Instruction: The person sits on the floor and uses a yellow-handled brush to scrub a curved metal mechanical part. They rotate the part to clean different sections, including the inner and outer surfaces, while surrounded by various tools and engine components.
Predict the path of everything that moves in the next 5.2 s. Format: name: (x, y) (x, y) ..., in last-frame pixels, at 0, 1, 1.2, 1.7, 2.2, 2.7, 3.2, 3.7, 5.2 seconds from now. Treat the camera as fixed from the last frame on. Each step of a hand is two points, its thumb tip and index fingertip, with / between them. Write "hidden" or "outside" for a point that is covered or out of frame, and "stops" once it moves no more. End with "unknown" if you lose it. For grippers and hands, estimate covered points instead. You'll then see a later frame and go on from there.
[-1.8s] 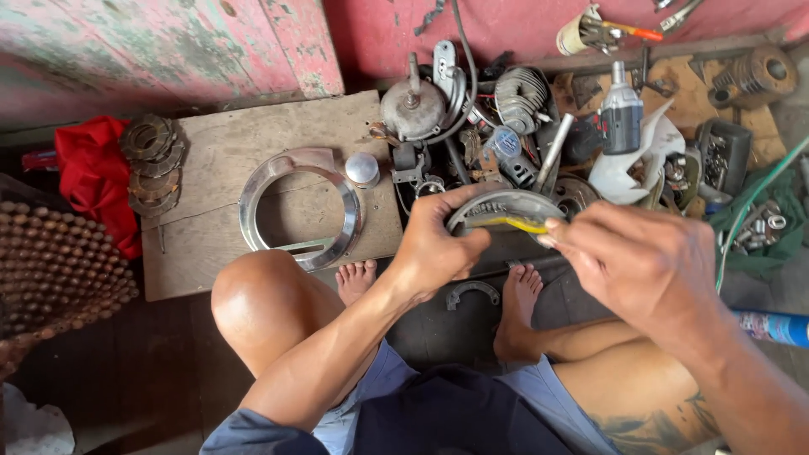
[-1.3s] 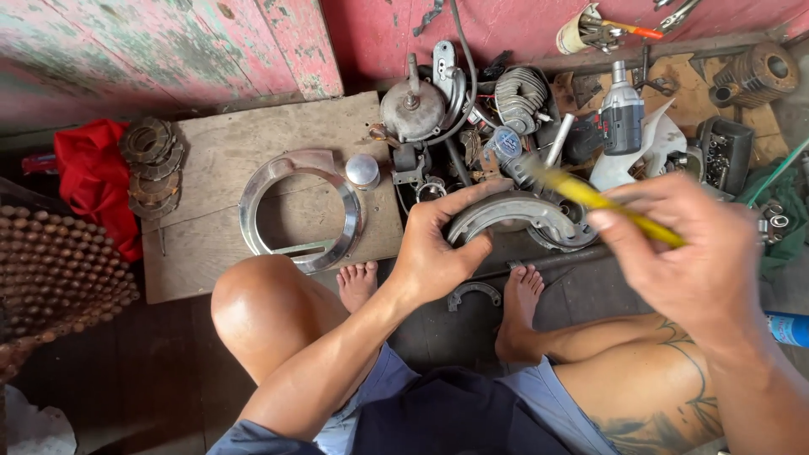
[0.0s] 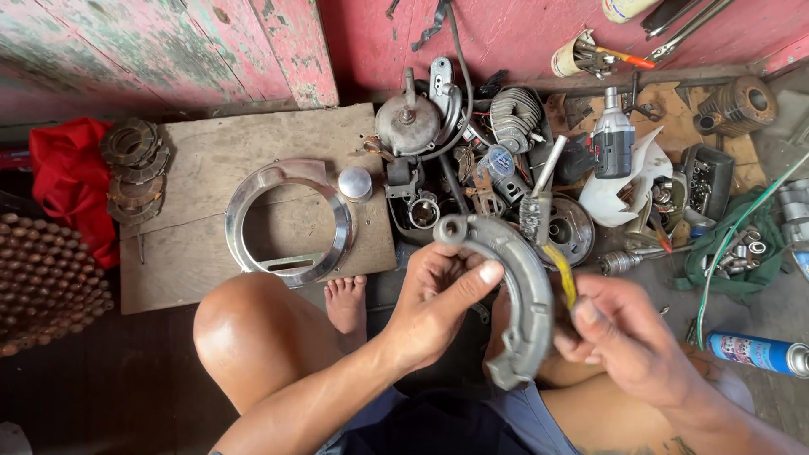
curved gray metal brake shoe: (525, 281) (498, 251) (483, 241) (485, 235) (488, 233) (488, 237) (485, 231) (485, 236) (473, 216)
yellow-handled wire brush: (561, 265) (513, 237) (521, 244) (515, 235) (506, 223) (509, 227) (499, 218) (502, 223) (537, 238)
left hand: (496, 270)/(504, 257) (488, 230)/(507, 221) (475, 219)/(492, 215) (473, 212)/(491, 206) (476, 211)/(494, 196) (481, 214)/(494, 217) (475, 210)/(492, 207) (475, 214)/(493, 214) (454, 196)/(482, 190)
right hand: (581, 315)/(545, 337) (542, 295)/(532, 254) (543, 291)/(531, 258) (538, 280)/(523, 247) (531, 270)/(512, 235) (533, 276)/(512, 237) (518, 265)/(504, 231) (522, 265)/(507, 236) (556, 286)/(571, 217)

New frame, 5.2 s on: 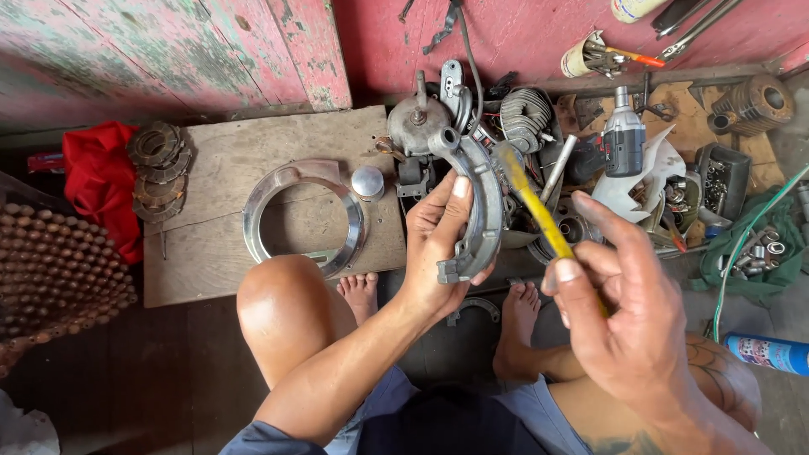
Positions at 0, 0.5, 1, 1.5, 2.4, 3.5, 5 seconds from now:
curved gray metal brake shoe: (484, 202) (493, 218) (489, 209) (491, 208) (498, 205) (499, 205) (500, 215)
yellow-handled wire brush: (546, 222) (526, 216) (530, 213) (529, 210) (532, 205) (540, 218) (558, 220)
left hand: (466, 183)/(493, 178) (480, 197)/(477, 161) (475, 190)/(475, 157) (479, 190)/(481, 163) (486, 186)/(507, 181) (482, 188)/(494, 221) (491, 195)/(489, 161)
right hand: (564, 269)/(579, 202) (540, 248)/(528, 218) (545, 235)/(530, 211) (540, 229)/(528, 207) (539, 226)/(529, 208) (554, 250)/(557, 189) (578, 253)/(561, 225)

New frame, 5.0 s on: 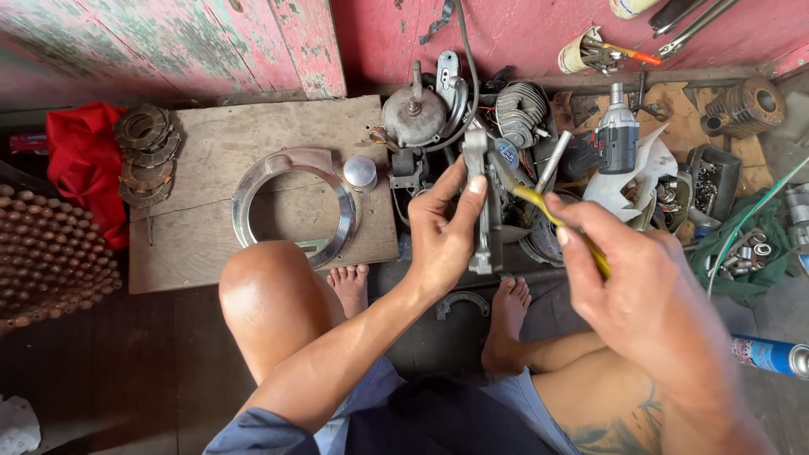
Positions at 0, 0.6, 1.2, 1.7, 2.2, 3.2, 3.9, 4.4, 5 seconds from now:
curved gray metal brake shoe: (488, 202) (492, 199) (481, 194) (482, 186) (469, 175) (473, 193) (473, 189) (461, 182) (464, 189)
yellow-handled wire brush: (546, 207) (571, 216) (522, 212) (509, 187) (499, 166) (521, 209) (522, 205) (576, 209) (507, 209)
left hand: (479, 182)/(478, 147) (484, 177)/(484, 141) (471, 176)/(465, 141) (465, 166)/(477, 146) (457, 155)/(477, 174) (464, 169)/(461, 136) (465, 169)/(464, 138) (449, 165)/(445, 131) (456, 168)/(454, 134)
right hand: (565, 241)/(549, 212) (587, 252)/(578, 220) (536, 246)/(525, 220) (512, 212)/(517, 192) (517, 203)/(506, 185) (533, 239)/(528, 226) (533, 235)/(520, 216) (588, 235)/(579, 209) (518, 244)/(511, 221)

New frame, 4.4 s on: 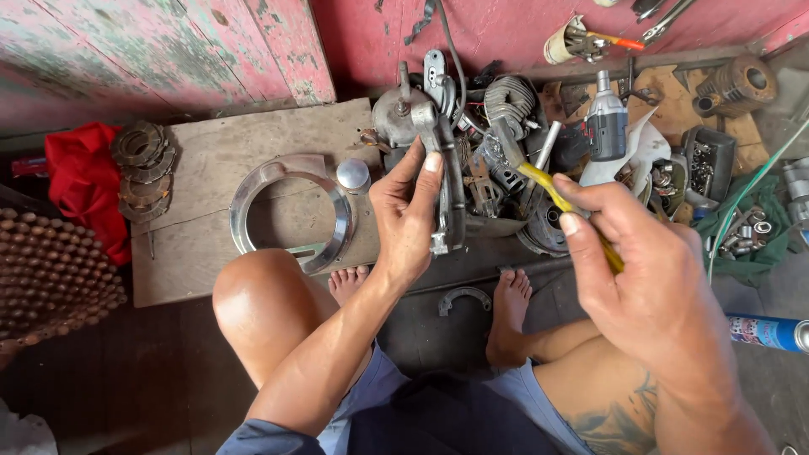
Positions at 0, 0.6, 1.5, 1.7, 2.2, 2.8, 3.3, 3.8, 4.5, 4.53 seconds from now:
curved gray metal brake shoe: (447, 177) (450, 183) (453, 185) (457, 188) (463, 184) (455, 200) (460, 207) (440, 202) stops
yellow-handled wire brush: (559, 197) (493, 201) (505, 198) (508, 198) (499, 188) (474, 202) (457, 187) (472, 221) (462, 210) (460, 215)
left hand: (435, 160)/(430, 128) (441, 163)/(438, 130) (444, 169)/(439, 137) (449, 173)/(439, 142) (451, 168)/(464, 150) (440, 187)/(451, 157) (440, 190)/(464, 190) (420, 183)/(433, 158) (427, 190)/(426, 161) (427, 189)/(426, 159)
right hand: (570, 222)/(562, 197) (504, 235)/(497, 213) (517, 224)/(503, 209) (520, 216)/(508, 207) (508, 215)/(494, 195) (496, 258)/(484, 212) (483, 226)/(466, 196) (503, 266)/(486, 237) (488, 259)/(472, 220) (489, 255)/(473, 219)

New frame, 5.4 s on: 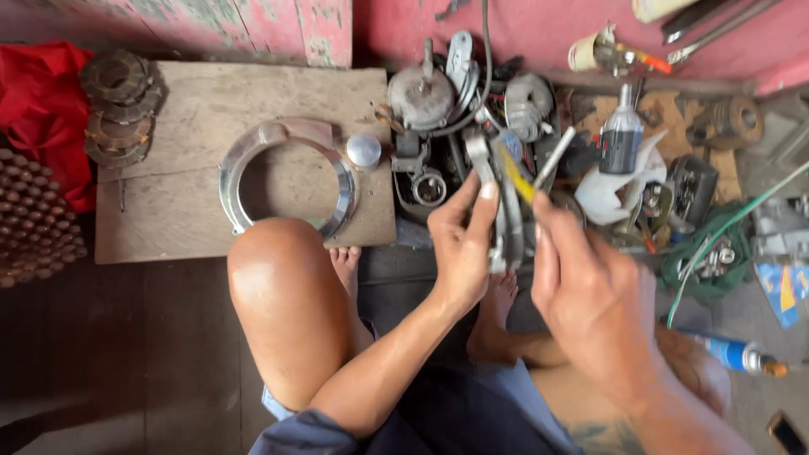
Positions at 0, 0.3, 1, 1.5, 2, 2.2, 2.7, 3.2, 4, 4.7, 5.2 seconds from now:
curved gray metal brake shoe: (506, 202) (497, 198) (497, 190) (512, 185) (544, 183) (514, 183) (508, 197) (505, 209) (507, 212) (516, 209) (515, 205)
yellow-handled wire brush: (526, 190) (521, 197) (538, 208) (594, 232) (654, 200) (600, 219) (578, 206) (552, 245) (546, 259) (565, 265) (536, 287)
left hand: (492, 187)/(503, 164) (479, 177)/(478, 147) (477, 167)/(479, 136) (494, 155)/(504, 163) (537, 156)/(552, 117) (508, 158)/(516, 168) (513, 174)/(517, 138) (521, 195)/(532, 156) (523, 194)/(538, 156) (526, 188)/(538, 146) (520, 188)/(521, 144)
right hand: (547, 234)/(537, 199) (539, 238)/(528, 207) (552, 243)/(546, 214) (606, 271)/(599, 233) (669, 228)/(663, 191) (615, 247)/(617, 212) (618, 231)/(594, 201) (595, 282)/(563, 246) (577, 293)/(555, 262) (574, 293)/(561, 267) (554, 309)/(538, 280)

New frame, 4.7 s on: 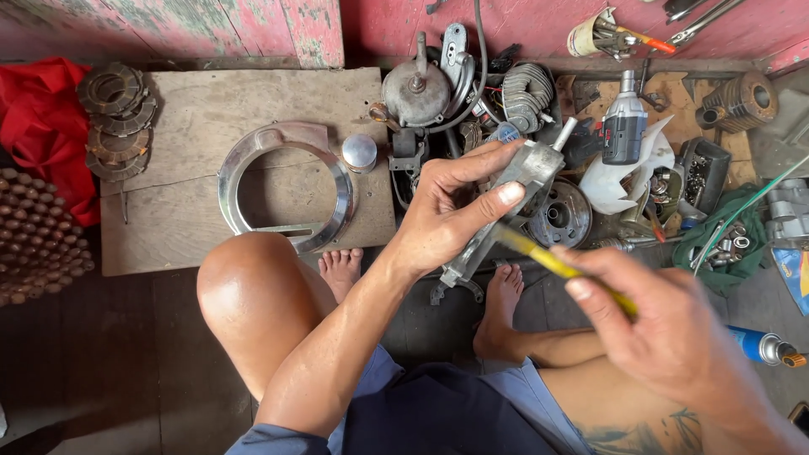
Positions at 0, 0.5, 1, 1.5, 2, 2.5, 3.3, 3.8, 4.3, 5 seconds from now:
curved gray metal brake shoe: (508, 212) (508, 208) (510, 205) (507, 197) (515, 184) (509, 186) (548, 230) stops
yellow-handled wire brush: (561, 268) (531, 290) (549, 269) (523, 275) (520, 268) (526, 256) (553, 271) (541, 263) (546, 273) (515, 261)
left hand: (518, 191)/(530, 147) (512, 190)/(514, 144) (512, 182)/(528, 145) (495, 169)/(524, 167) (496, 162)/(526, 176) (489, 162)/(525, 159) (549, 204)/(550, 233) (546, 201)/(526, 237) (540, 197)/(536, 234) (552, 206)/(526, 242)
right hand: (571, 297)/(557, 270) (550, 313)/(533, 283) (563, 292)/(554, 272) (535, 295)/(529, 274) (532, 290)/(536, 288) (544, 274)/(541, 276) (571, 286)/(556, 264) (544, 279)/(536, 263) (557, 297)/(555, 283) (525, 279)/(518, 277)

